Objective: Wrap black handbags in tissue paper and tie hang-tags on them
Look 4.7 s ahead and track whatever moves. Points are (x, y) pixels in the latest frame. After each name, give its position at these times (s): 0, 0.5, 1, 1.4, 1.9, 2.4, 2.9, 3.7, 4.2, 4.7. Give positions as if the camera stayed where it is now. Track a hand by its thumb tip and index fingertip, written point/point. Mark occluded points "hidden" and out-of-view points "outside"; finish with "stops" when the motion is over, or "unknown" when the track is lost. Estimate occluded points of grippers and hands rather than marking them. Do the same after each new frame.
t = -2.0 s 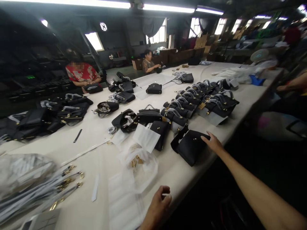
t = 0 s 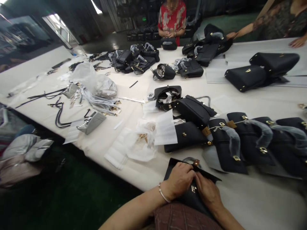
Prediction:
black handbag with gold clasp: (192, 187) (192, 191) (194, 189) (188, 204) (194, 191) (192, 186) (192, 189) (191, 186) stops
white tissue sheet: (166, 128) (166, 128) (166, 122) (193, 191) (196, 201) (190, 187) (192, 185) (193, 187) (192, 185) (191, 184)
left hand: (193, 181)/(194, 176) (200, 209)/(194, 186) (199, 205)/(196, 186) (174, 166)/(181, 165) (176, 177)/(178, 162) (174, 172)/(172, 155) (187, 213)/(192, 197) (189, 215)/(189, 210) (190, 200)/(191, 194) (191, 200)/(195, 199)
right hand: (195, 175)/(193, 177) (192, 164)/(190, 160) (166, 119)/(170, 120) (198, 181)/(201, 183) (199, 185)/(196, 167) (196, 194)/(195, 193) (196, 197)/(195, 193) (197, 202)/(196, 200) (195, 198)/(196, 200) (197, 197)/(197, 200)

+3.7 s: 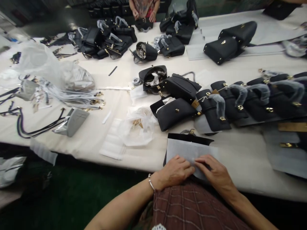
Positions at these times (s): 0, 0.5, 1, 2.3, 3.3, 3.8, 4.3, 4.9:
white tissue sheet: (190, 154) (189, 152) (188, 152) (188, 151) (189, 157) (196, 158) (195, 161) (193, 163)
left hand: (191, 175)/(191, 171) (190, 164)/(190, 159) (191, 163)/(194, 162) (189, 160)/(190, 157) (193, 161)/(192, 149) (192, 157)/(191, 149) (192, 159)/(191, 150) (192, 160)/(188, 150)
right hand: (196, 163)/(195, 162) (194, 161)/(195, 162) (195, 159)/(195, 162) (193, 157)/(190, 155) (193, 152)/(188, 144) (193, 134)/(194, 127) (191, 146)/(189, 146) (194, 152)/(192, 150)

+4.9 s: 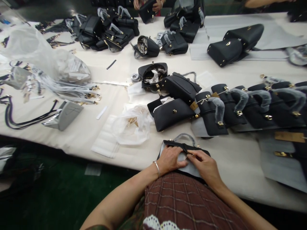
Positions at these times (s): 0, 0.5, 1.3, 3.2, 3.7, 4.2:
black handbag with gold clasp: (185, 158) (186, 156) (186, 156) (180, 150) stops
white tissue sheet: (187, 166) (185, 166) (185, 164) (186, 165) (190, 167) (179, 159)
left hand: (187, 163)/(184, 152) (185, 165)/(187, 163) (183, 165)/(182, 161) unknown
right hand: (189, 155)/(188, 153) (192, 161)/(188, 157) (188, 161)/(185, 157) (183, 159)/(181, 157) (180, 159)/(180, 156) (180, 156)/(181, 154)

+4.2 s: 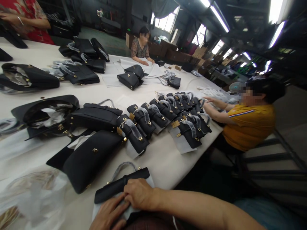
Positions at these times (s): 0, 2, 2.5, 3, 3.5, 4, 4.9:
black handbag with gold clasp: (123, 193) (130, 195) (128, 204) stops
brown hang-tag with string: hidden hidden (14, 221) outside outside outside outside
left hand: (125, 222)/(130, 204) (108, 225)/(94, 196) outside outside outside outside outside

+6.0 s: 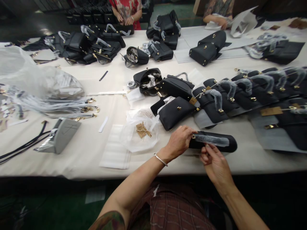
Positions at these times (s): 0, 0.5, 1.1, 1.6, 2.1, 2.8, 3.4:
black handbag with gold clasp: (212, 142) (210, 142) (207, 142) (206, 139) stops
brown hang-tag with string: (203, 148) (201, 147) (197, 146) (195, 155) (188, 138) (173, 137) (179, 137)

